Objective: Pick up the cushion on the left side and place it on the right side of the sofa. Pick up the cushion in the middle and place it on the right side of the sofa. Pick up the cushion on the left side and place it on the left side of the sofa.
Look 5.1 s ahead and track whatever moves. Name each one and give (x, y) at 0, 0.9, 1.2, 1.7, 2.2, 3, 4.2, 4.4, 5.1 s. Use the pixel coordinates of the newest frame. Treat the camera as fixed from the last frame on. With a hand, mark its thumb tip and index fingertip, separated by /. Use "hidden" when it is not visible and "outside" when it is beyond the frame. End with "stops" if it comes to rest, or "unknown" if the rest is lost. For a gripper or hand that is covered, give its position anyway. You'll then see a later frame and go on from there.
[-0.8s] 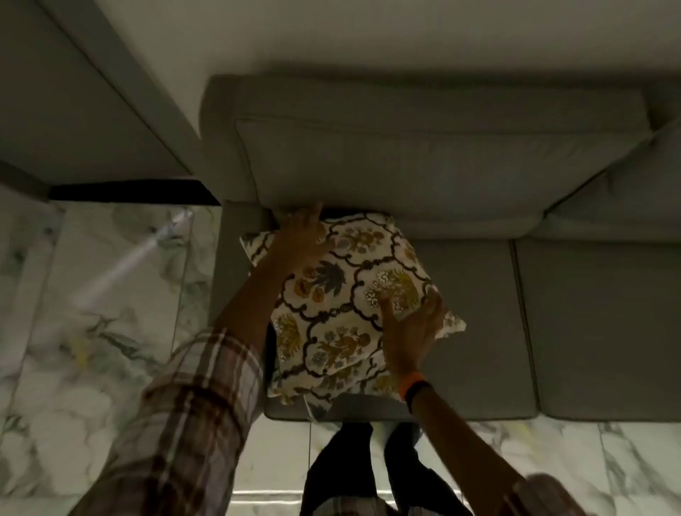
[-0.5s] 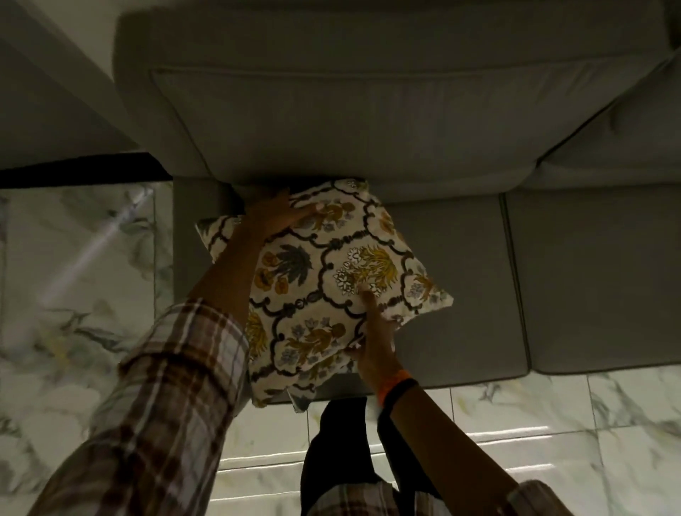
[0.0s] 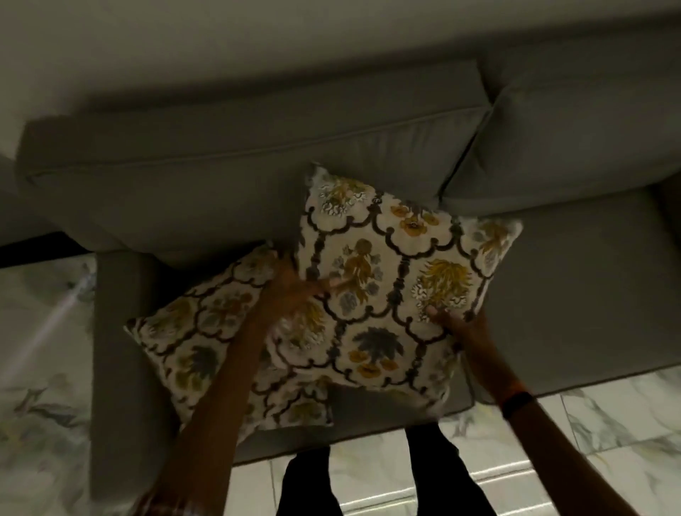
floral patterned cushion: (388, 287) (457, 225) stops
floral patterned cushion: (204, 335) (204, 335) (204, 335) (247, 346) (337, 318) (648, 219) (618, 216) stops
floral patterned cushion: (296, 402) (296, 402) (296, 402) (296, 402) (296, 402) (296, 402) (296, 402) (296, 402) (195, 326)
left hand: (342, 278)/(301, 247) (408, 280)/(367, 251) (288, 294)/(261, 269) (220, 301)/(202, 288) (299, 358)/(274, 326) (639, 263)/(625, 224) (520, 309)/(506, 277) (416, 340)/(399, 309) (207, 348)/(178, 329)
right hand: (426, 308)/(451, 270) (451, 281)/(480, 262) (328, 359)/(336, 361) (270, 364)/(286, 348) (384, 346)/(390, 303) outside (521, 300)/(535, 281) (424, 332)/(438, 308) (259, 339)/(280, 306)

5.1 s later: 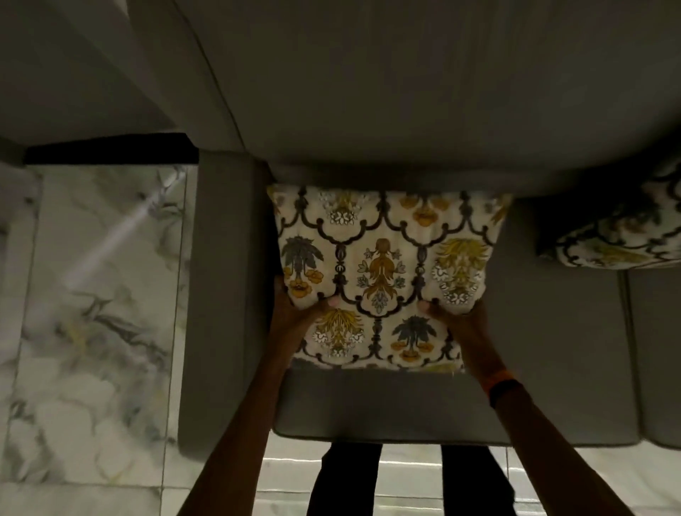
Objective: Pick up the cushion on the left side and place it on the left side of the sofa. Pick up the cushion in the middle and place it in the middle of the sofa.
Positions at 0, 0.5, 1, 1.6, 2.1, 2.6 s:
floral patterned cushion: (633, 229) (633, 229) (633, 229) (633, 229) outside outside
floral patterned cushion: (383, 277) (369, 201) (347, 203) (344, 216) stops
left hand: (337, 304)/(297, 270) (337, 245)/(284, 203) (346, 250)/(294, 235) (659, 275)/(602, 216) outside/(676, 206) outside/(674, 265)
right hand: (421, 308)/(446, 268) (412, 243)/(436, 206) (420, 254)/(457, 206) outside outside outside

